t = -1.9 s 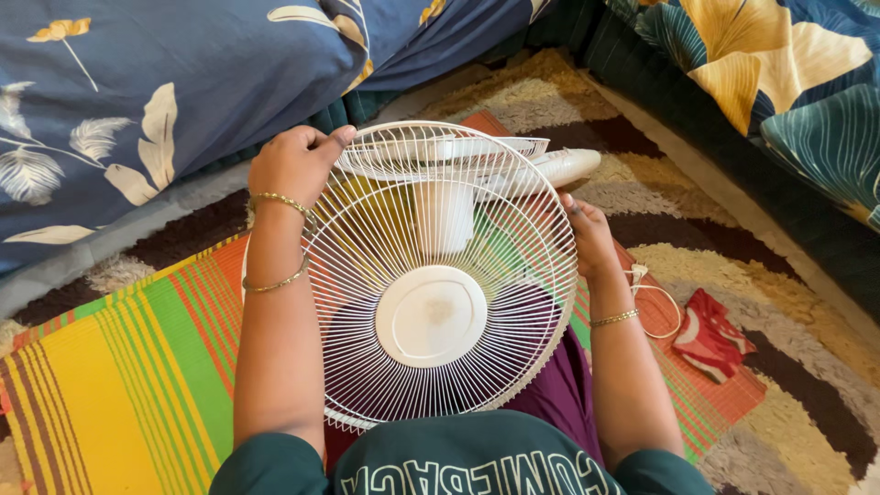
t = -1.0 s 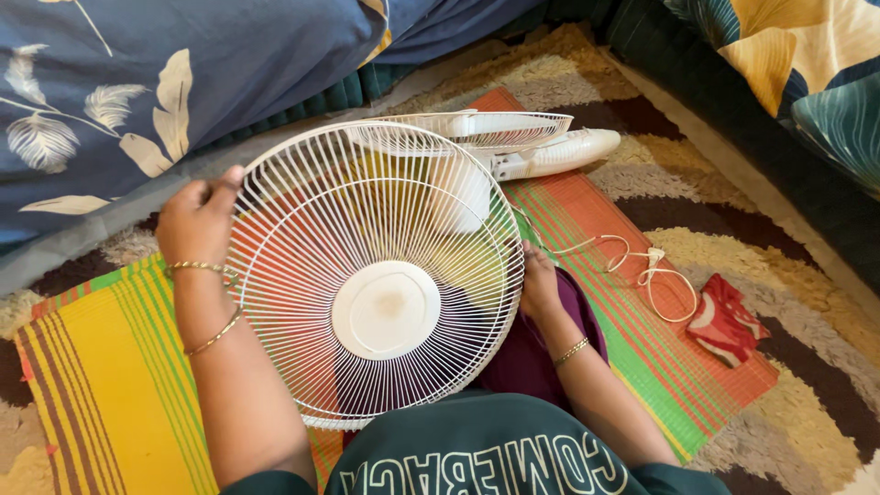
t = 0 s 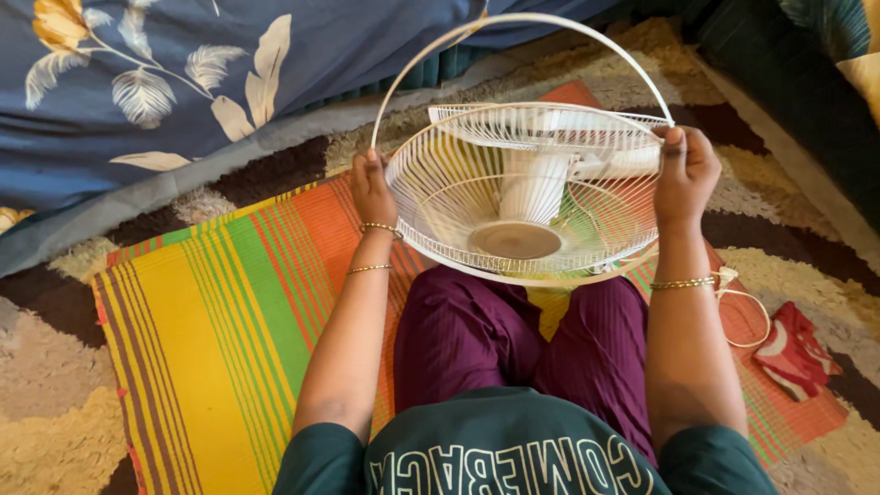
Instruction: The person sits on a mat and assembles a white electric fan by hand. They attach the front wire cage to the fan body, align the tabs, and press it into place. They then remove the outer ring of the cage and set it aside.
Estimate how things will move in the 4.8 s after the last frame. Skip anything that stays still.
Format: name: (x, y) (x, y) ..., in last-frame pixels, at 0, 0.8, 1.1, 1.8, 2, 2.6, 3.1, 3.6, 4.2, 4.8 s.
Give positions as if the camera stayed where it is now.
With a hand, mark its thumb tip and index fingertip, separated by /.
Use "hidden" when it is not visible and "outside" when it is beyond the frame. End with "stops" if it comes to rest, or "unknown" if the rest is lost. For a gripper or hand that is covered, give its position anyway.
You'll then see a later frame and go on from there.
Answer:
white wire front fan cage with rim ring: (523, 195) (523, 195) (527, 195) (510, 207) (507, 197) (515, 188) (519, 185) (516, 178) (487, 184) (470, 176)
left hand: (370, 157)/(383, 167) (519, 103)/(501, 102) (511, 99)/(482, 107) (517, 123)/(470, 122) (485, 122)/(441, 126) (447, 110)/(435, 123) (467, 99)/(449, 115) (445, 118)/(432, 123) (610, 121)/(571, 122) (562, 97)/(515, 97)
right hand: (673, 132)/(658, 141) (678, 151)/(671, 174) (671, 153)/(656, 152) (675, 192)/(670, 188) (665, 161)/(659, 155) (628, 114)/(607, 101) (636, 122)/(626, 130) (635, 127)/(623, 133) (605, 137)/(592, 140) (598, 151)/(583, 160)

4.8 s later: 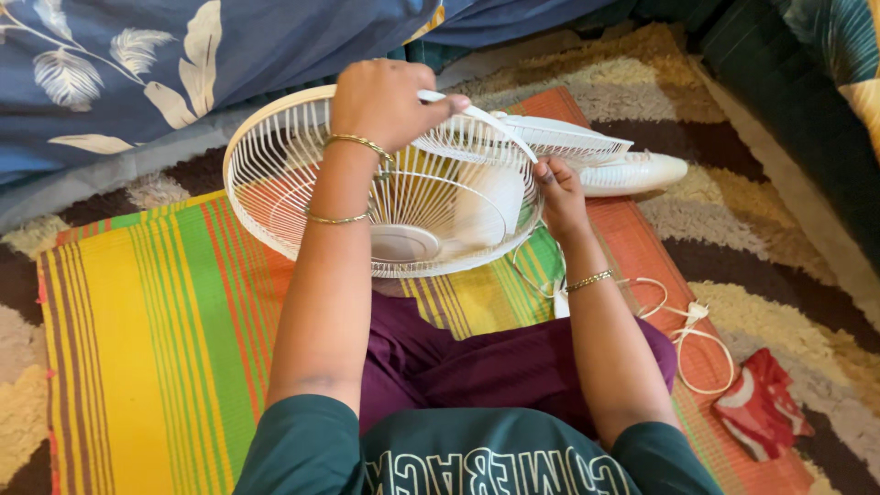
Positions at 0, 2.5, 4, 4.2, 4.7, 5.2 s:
white wire front fan cage with rim ring: (388, 184) (446, 203) (484, 206) (469, 194) (453, 190) (458, 199)
left hand: (467, 106)/(422, 103) (428, 133)/(408, 116) (326, 163)/(326, 196) (292, 178)/(320, 180) (279, 188)/(301, 183) (329, 221)/(336, 203)
right hand: (540, 165)/(527, 173) (638, 185)/(622, 186) (667, 194)/(651, 180) (655, 190)/(624, 176) (623, 207)/(599, 189) (644, 182)/(621, 191)

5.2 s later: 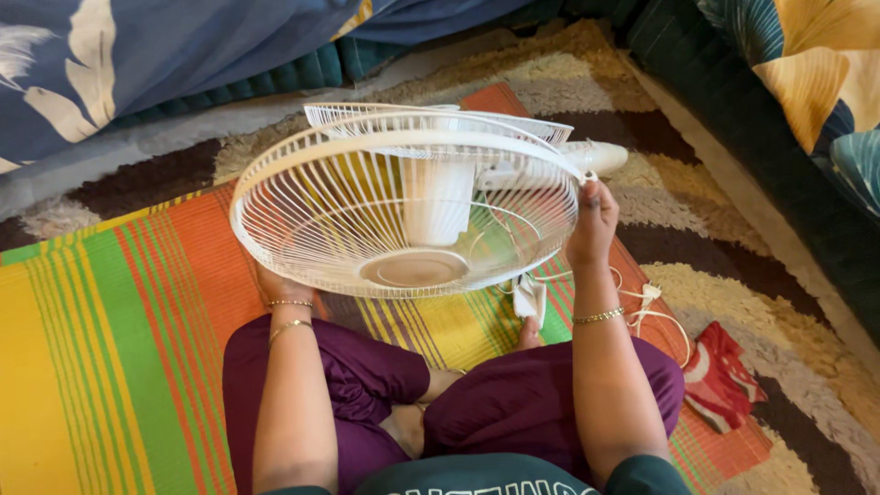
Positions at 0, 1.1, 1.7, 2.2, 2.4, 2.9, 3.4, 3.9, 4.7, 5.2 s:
white wire front fan cage with rim ring: (408, 206) (402, 172) (409, 181) (404, 176) (402, 176) (402, 189) (394, 208) (397, 210) (404, 229) (403, 241)
left hand: (269, 234)/(277, 215) (266, 234)/(278, 220) (271, 236)/(283, 224) (268, 241)/(281, 230) (270, 237)/(282, 225) (238, 235)/(255, 214) (443, 148)/(414, 112) (441, 122)/(428, 114) (463, 155)/(445, 151) (471, 153)/(412, 164)
right hand: (596, 182)/(575, 191) (499, 263)/(496, 242) (496, 261)/(498, 252) (516, 241)/(516, 228) (550, 212)/(542, 206) (579, 192)/(566, 185) (574, 196)/(560, 186) (576, 203)/(560, 192) (609, 173)/(593, 158) (496, 226)/(533, 171)

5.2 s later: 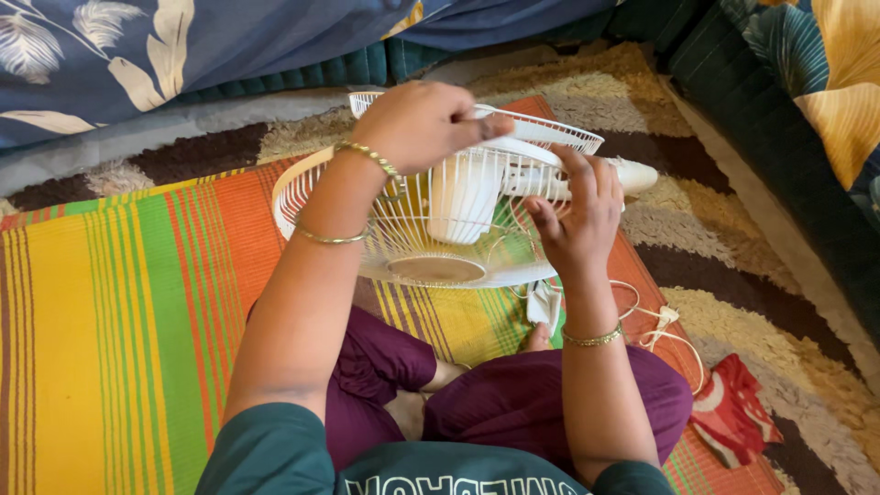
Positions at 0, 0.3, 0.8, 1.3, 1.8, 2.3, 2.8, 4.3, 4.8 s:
white wire front fan cage with rim ring: (437, 210) (447, 208) (447, 210) (462, 200) (475, 195) (492, 183) (498, 185) (505, 172) (515, 180)
left hand: (507, 133)/(450, 143) (448, 112)/(405, 148) (462, 125)/(394, 152) (391, 103)/(385, 138) (323, 147)/(323, 162) (304, 170)/(336, 176) (311, 203)/(347, 189) (315, 183)/(338, 181) (338, 194)/(358, 200)
right hand: (524, 201)/(560, 156) (551, 201)/(579, 158) (555, 204)/(580, 162) (594, 191)/(607, 158) (612, 200)/(620, 164) (634, 193)/(639, 164) (648, 201)/(654, 168) (669, 192)/(670, 166) (679, 194)/(673, 161)

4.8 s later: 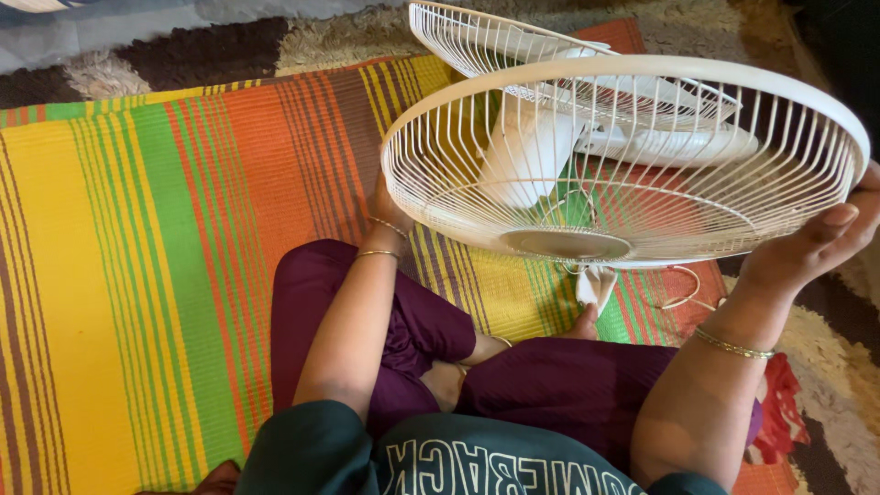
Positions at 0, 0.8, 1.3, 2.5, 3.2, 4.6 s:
white wire front fan cage with rim ring: (616, 165) (624, 154) (581, 141) (522, 336) (503, 250) (500, 249)
left hand: (395, 151)/(414, 158) (397, 154)/(413, 149) (388, 160)/(407, 150) (401, 207)/(409, 206) (443, 79)/(430, 71) (511, 89)/(474, 75)
right hand: (846, 219)/(827, 172) (874, 227)/(873, 158) (697, 206)/(673, 183) (728, 218)/(691, 204) (673, 221)/(665, 197) (593, 96)/(613, 99)

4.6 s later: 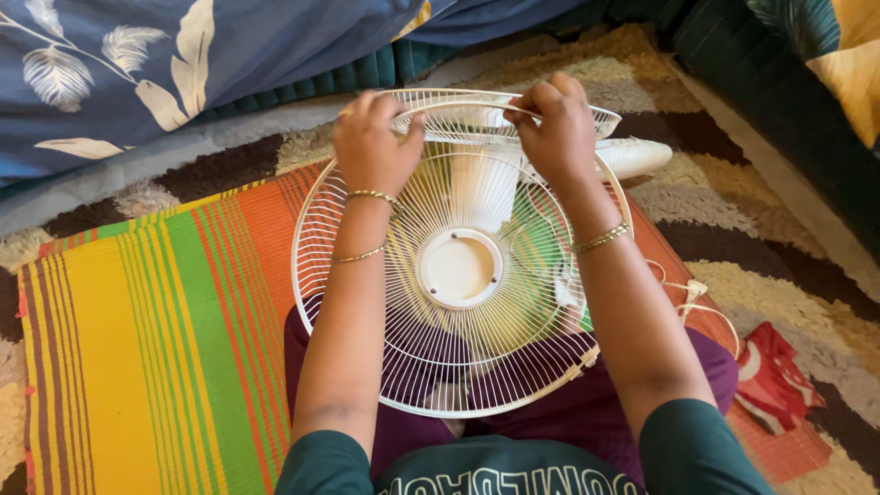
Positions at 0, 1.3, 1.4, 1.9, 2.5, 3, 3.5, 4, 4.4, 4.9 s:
white wire front fan cage with rim ring: (461, 258) (445, 271) (445, 271) (446, 270) (450, 270) (449, 266) (443, 264) (439, 264) (480, 218) (519, 192)
left hand: (436, 120)/(403, 115) (476, 121)/(453, 111) (477, 122)/(454, 110) (475, 117)/(443, 115) (488, 108)/(439, 119) (471, 116)/(454, 112) (462, 113)/(442, 111) (447, 114)/(423, 111) (425, 89)/(406, 90) (411, 144)/(403, 142)
right hand: (509, 113)/(525, 112) (486, 125)/(514, 119) (488, 124)/(516, 118) (543, 150)/(558, 133) (562, 152)/(576, 155) (573, 149)/(580, 151) (596, 198)/(608, 209) (600, 213)/(624, 242) (666, 171)/(697, 200) (652, 140)/(673, 133)

